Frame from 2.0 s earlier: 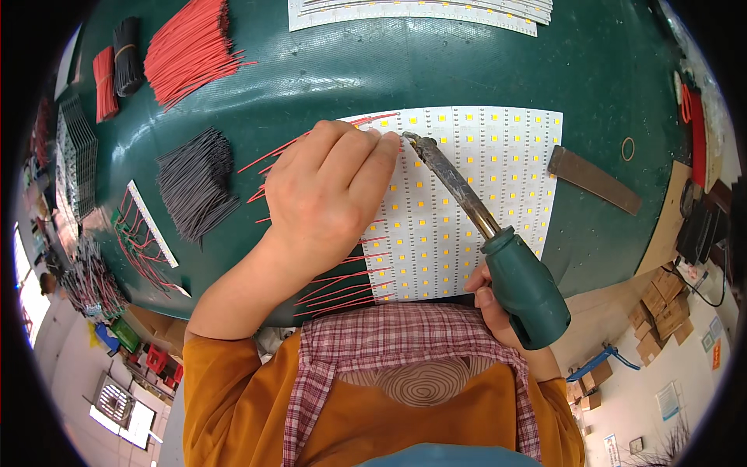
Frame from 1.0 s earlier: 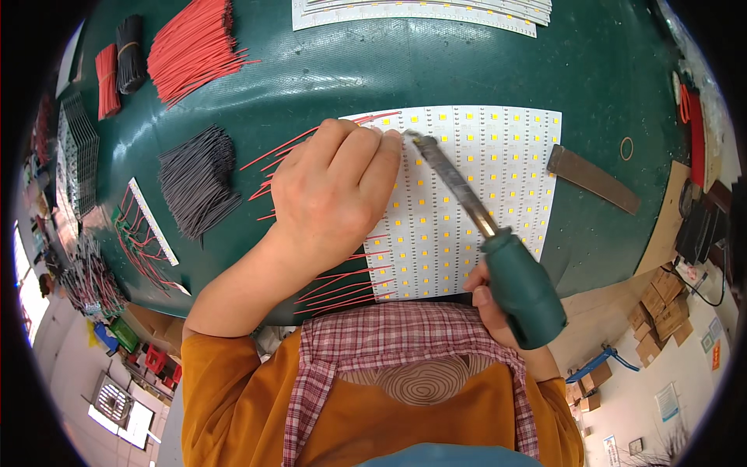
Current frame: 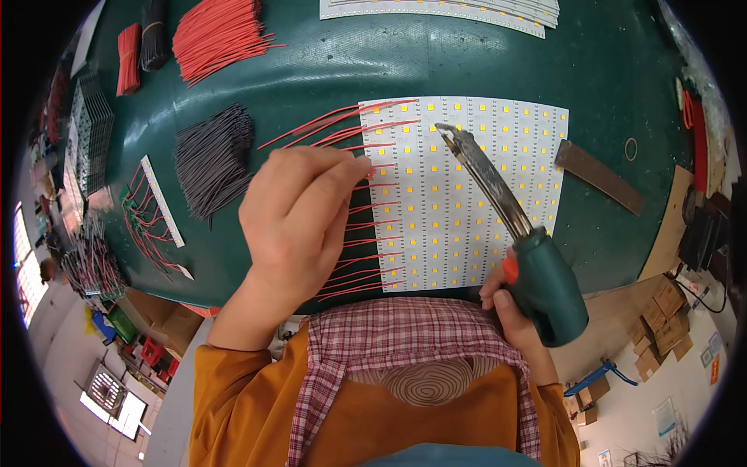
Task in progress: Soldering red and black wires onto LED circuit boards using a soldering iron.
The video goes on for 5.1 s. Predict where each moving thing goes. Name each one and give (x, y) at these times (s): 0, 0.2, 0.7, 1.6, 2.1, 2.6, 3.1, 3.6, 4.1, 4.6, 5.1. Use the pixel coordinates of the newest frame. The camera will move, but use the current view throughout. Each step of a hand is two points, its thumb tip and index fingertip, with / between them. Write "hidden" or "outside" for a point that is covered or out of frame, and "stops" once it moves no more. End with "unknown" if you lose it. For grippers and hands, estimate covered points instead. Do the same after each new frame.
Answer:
green soldering gun: (529, 242) (538, 246) (521, 251) (520, 264) (515, 268) (508, 268) (515, 264) (509, 272) (504, 271) (512, 264) (505, 273)
small bunch of red wires: (370, 172) (376, 167) (411, 162) (416, 157) (418, 172) (417, 166) (416, 162) (417, 179) (417, 171) (412, 162) (413, 176)
left hand: (339, 187)/(356, 164) (347, 187)/(362, 165) (384, 186)/(398, 160) (390, 173)/(411, 153) (388, 190)/(408, 168) (392, 190)/(410, 166) (393, 188)/(406, 163) (392, 201)/(407, 174) (390, 195)/(408, 171) (383, 189)/(402, 164) (387, 198)/(403, 173)
right hand: (485, 297)/(500, 246) (487, 294)/(487, 287) (480, 295)/(481, 280) (478, 308)/(482, 287) (478, 310)/(484, 289) (478, 308)/(485, 299) (478, 305)/(487, 282) (478, 307)/(485, 298) (478, 300)/(486, 299) (480, 300)/(483, 298) (472, 302)/(480, 301)

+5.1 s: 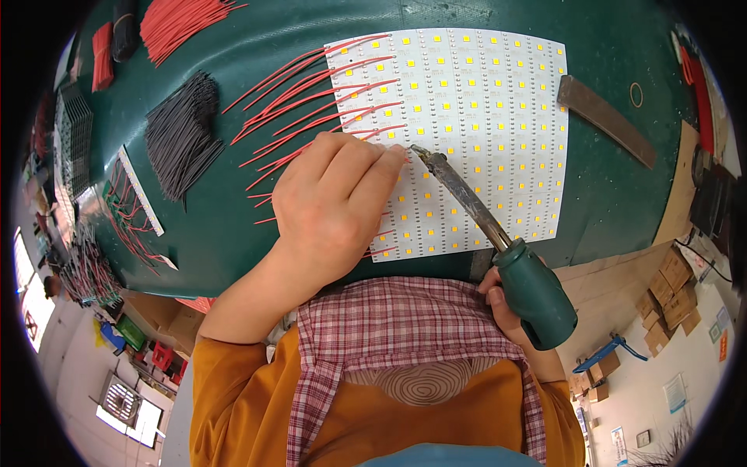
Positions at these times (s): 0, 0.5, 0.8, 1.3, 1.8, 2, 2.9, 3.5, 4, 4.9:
green soldering gun: (510, 251) (504, 244) (515, 238) (513, 242) (504, 245) (526, 248) (502, 256) (539, 202) (575, 194) (576, 211)
small bunch of red wires: (405, 153) (402, 142) (401, 134) (408, 150) (407, 148) (407, 148) (413, 164) hidden hidden hidden
left hand: (379, 178)/(394, 150) (379, 170)/(395, 141) (377, 165)/(393, 137) (377, 170)/(399, 150) (383, 175)/(398, 150) (383, 174)/(399, 149) (385, 187)/(405, 165) (402, 187)/(402, 171) outside outside
right hand: (477, 283)/(485, 282) (481, 275)/(488, 275) (486, 275)/(487, 276) (478, 285)/(489, 258) (480, 277)/(486, 274) (481, 284)/(486, 274) (484, 281)/(487, 281) (509, 247)/(517, 220) (533, 237)/(543, 206) (537, 264)/(544, 226)

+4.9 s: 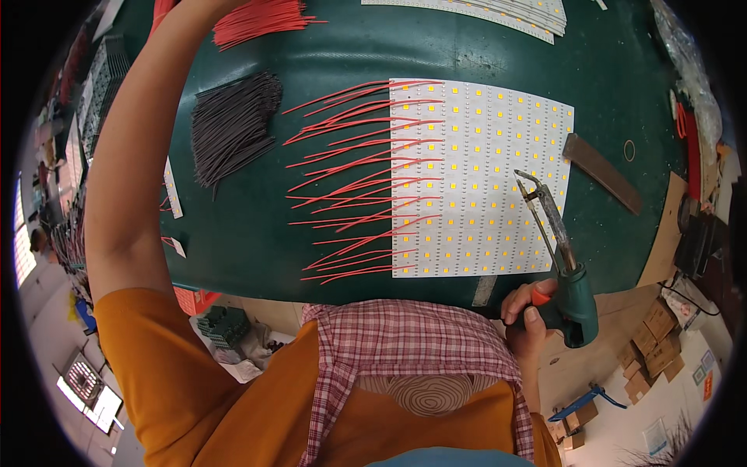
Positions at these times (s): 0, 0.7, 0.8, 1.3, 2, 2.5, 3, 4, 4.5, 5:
left hand: outside (377, 121)/(380, 104) (373, 116)/(379, 101) (370, 112)/(374, 100) (375, 111)/(381, 91) outside outside outside outside (345, 42)/(337, 35)

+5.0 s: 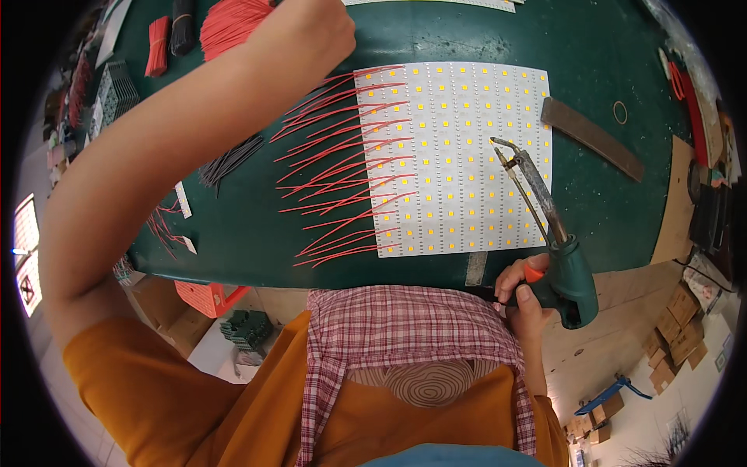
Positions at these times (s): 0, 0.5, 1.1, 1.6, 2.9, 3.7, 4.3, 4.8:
green soldering gun: (561, 243) (562, 247) (562, 242) (524, 272) (496, 286) (505, 295) stops
handful of red wires: hidden hidden hidden (404, 213) (415, 210) (417, 229) (417, 223) (416, 219)
left hand: (312, 47)/(305, 42) (335, 37)/(328, 33) (281, 76)/(277, 66) (382, 218)/(397, 197) (397, 224)/(407, 207) (396, 242)/(407, 225) (394, 235)/(412, 222) (392, 232)/(412, 220)
right hand: (520, 290)/(528, 256) (518, 293)/(525, 256) (517, 286)/(529, 251) (495, 315)/(498, 276) (476, 308)/(478, 308) (471, 325)/(477, 308) (476, 316)/(481, 312) (475, 315)/(479, 312)

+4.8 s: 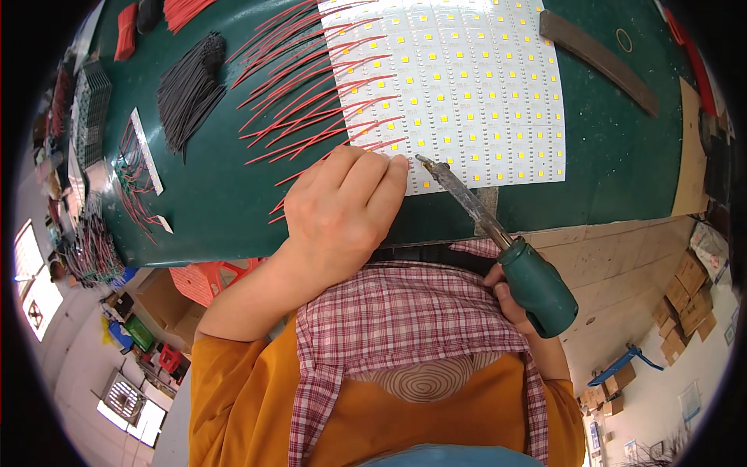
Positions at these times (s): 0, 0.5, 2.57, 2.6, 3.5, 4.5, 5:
green soldering gun: (512, 250) (502, 243) (514, 232) (515, 236) (506, 257) stops
handful of red wires: (406, 161) (410, 163) (371, 177) (380, 180) (410, 181) (412, 196) (413, 188)
left hand: (380, 181)/(401, 161) (385, 183)/(398, 162) (342, 189)/(359, 178) (349, 191)/(367, 180) (385, 193)/(404, 181) (388, 205)/(401, 190) (384, 204)/(408, 189)
right hand: (486, 277)/(491, 275) (486, 272)/(488, 269) (485, 271)/(486, 247) (489, 275)/(490, 247) (495, 283)/(494, 280) stops

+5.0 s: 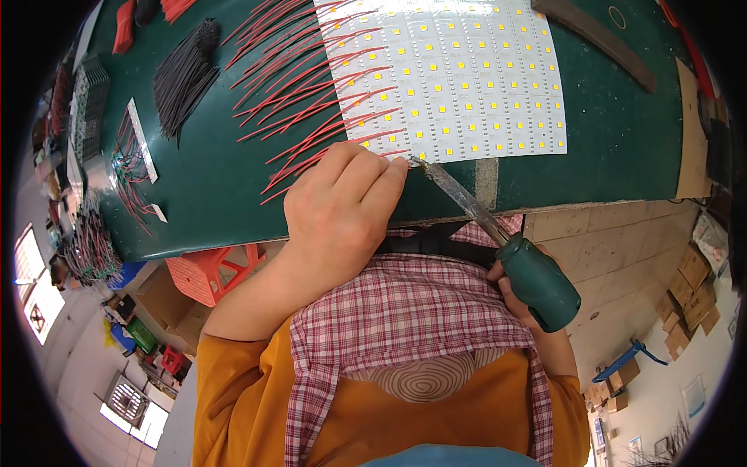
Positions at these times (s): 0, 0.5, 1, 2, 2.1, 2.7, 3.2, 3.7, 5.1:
green soldering gun: (511, 246) (517, 243) (512, 240) (517, 240) (518, 240) (560, 181) (572, 156) (551, 107) (564, 121)
handful of red wires: (406, 163) (407, 167) (400, 155) (403, 152) (403, 152) (205, 70) outside hidden hidden
left hand: (377, 182)/(401, 163) (382, 181)/(394, 164) (381, 173)/(393, 153) (379, 175)/(400, 153) (379, 176)/(400, 152) (196, 85)/(194, 68) outside (192, 60)/(195, 39) (227, 23)/(226, 20)
right hand: (497, 271)/(499, 268) (497, 271)/(500, 262) (493, 268)/(497, 265) (489, 271)/(496, 262) (489, 271)/(496, 261) (520, 237)/(525, 210) (535, 212)/(544, 181) (521, 173)/(525, 140) (525, 184)/(529, 152)

